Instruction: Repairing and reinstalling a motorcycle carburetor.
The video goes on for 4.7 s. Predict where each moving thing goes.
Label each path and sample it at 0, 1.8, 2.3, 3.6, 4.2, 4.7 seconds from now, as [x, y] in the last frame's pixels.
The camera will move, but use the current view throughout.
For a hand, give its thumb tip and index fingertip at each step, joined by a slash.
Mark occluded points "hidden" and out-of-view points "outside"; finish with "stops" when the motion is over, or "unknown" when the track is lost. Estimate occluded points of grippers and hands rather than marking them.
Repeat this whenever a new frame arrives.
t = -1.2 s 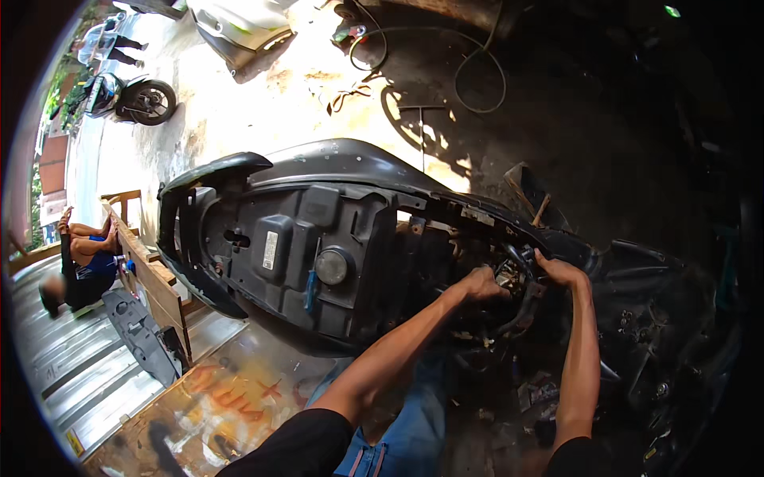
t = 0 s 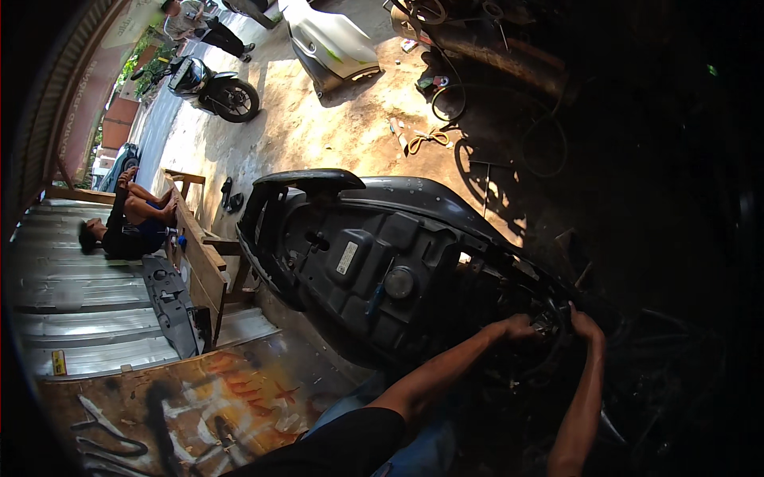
metal carburetor: [543, 323] [567, 362] [568, 355] [564, 360] [556, 360] [556, 355]
left hand: [537, 336]/[537, 329] [530, 338]/[535, 315] [510, 332]/[518, 303] [508, 331]/[510, 303] [511, 332]/[513, 311] [521, 338]/[529, 314]
right hand: [570, 301]/[569, 320] [583, 358]/[581, 355] [592, 360]/[586, 354] [581, 367]/[575, 362] [579, 359]/[566, 357] [564, 372]/[559, 367]

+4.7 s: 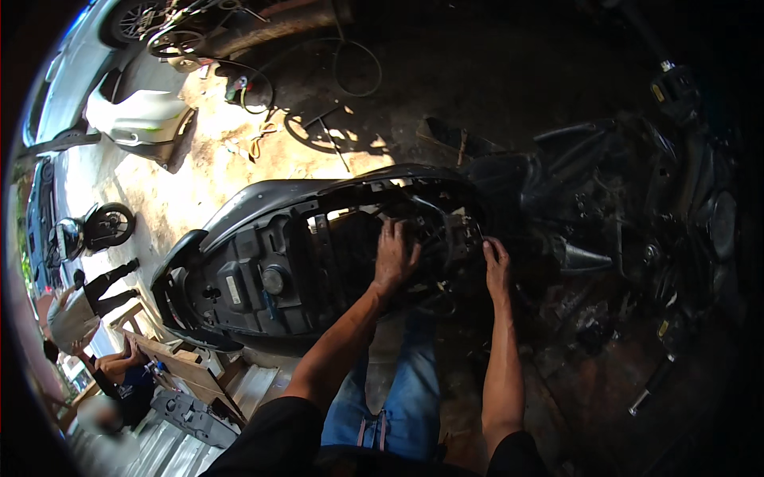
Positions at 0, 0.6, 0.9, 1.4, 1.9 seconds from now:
left hand: [419, 245]/[409, 221] [487, 243]/[481, 231] [483, 243]/[483, 236] [483, 240]/[486, 232] [480, 242]/[479, 232]

